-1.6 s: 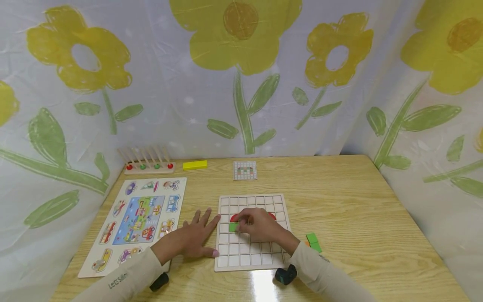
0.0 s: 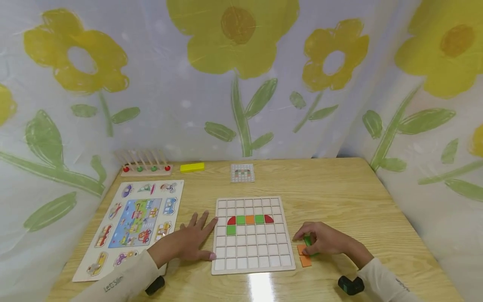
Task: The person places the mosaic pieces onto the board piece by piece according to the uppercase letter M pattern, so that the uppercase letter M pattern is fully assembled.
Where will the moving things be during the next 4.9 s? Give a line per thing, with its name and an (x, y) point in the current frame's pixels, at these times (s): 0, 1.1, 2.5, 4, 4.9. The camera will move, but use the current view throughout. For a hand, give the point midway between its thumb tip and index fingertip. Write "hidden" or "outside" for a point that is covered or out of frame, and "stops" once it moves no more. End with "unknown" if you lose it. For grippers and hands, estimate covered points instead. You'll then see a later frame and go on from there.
orange square mosaic tile: (302, 250) (302, 248) (299, 243) (270, 224) (247, 233)
right hand: (291, 244) (292, 244) (289, 242) (262, 225) (240, 232)

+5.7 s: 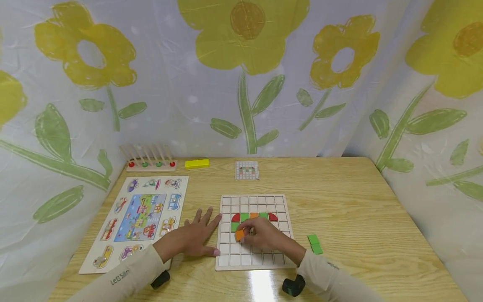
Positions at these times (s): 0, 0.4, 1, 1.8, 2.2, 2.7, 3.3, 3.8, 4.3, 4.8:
right hand: (233, 234) (230, 236) (228, 238) (230, 237) (230, 237) (232, 234) (253, 228) (279, 225) (299, 230) (303, 233)

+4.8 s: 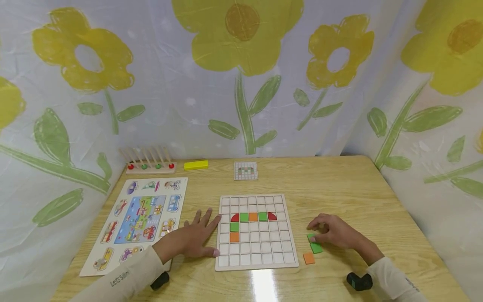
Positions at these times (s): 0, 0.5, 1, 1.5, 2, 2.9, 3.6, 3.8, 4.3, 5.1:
green square mosaic tile: (312, 237) (312, 238) (311, 232) (312, 231) (312, 230) (301, 223) (284, 224) (279, 224) (271, 223) (263, 224)
right hand: (302, 232) (302, 232) (301, 229) (302, 230) (302, 230) (289, 224) (276, 223) (272, 223) (265, 223) (256, 223)

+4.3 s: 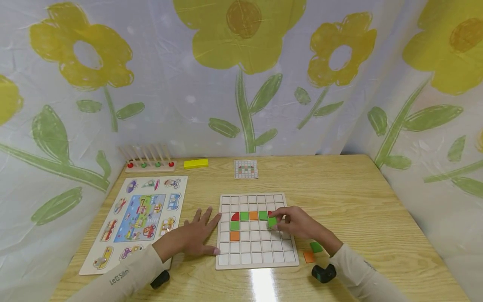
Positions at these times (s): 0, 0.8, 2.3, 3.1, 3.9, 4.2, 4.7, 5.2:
green square mosaic tile: (272, 222) (263, 223) (255, 225) stops
right hand: (265, 222) (256, 222) (248, 224) (248, 224) (252, 220) (266, 219) (293, 225) (306, 239)

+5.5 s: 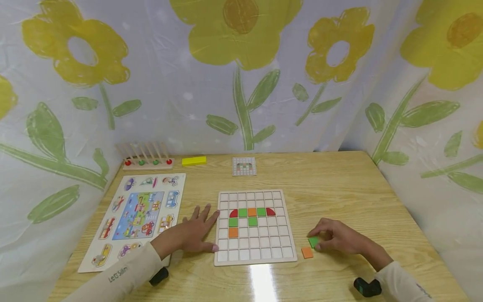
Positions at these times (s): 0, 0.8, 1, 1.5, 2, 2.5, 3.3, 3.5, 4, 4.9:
green square mosaic tile: (314, 242) (314, 239) (313, 237) (312, 231) (305, 225) (295, 222) (286, 220) (284, 219) (281, 221) (274, 219)
right hand: (305, 239) (303, 239) (303, 237) (299, 231) (294, 226) (286, 220) (278, 220) (278, 219) (275, 220) (267, 219)

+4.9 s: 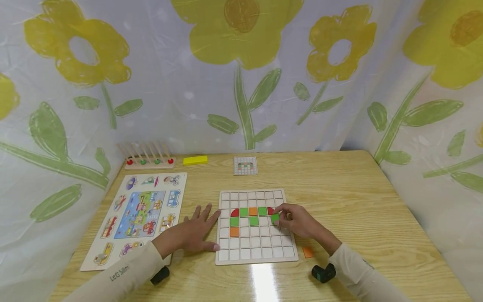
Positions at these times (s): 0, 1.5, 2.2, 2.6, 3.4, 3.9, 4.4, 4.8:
orange square mosaic tile: (308, 252) (308, 252) (308, 252) (308, 252) (308, 252) (308, 251) (310, 249) (307, 235)
right hand: (268, 218) (267, 220) (267, 219) (274, 218) (294, 243) (297, 250) (298, 249) (292, 236)

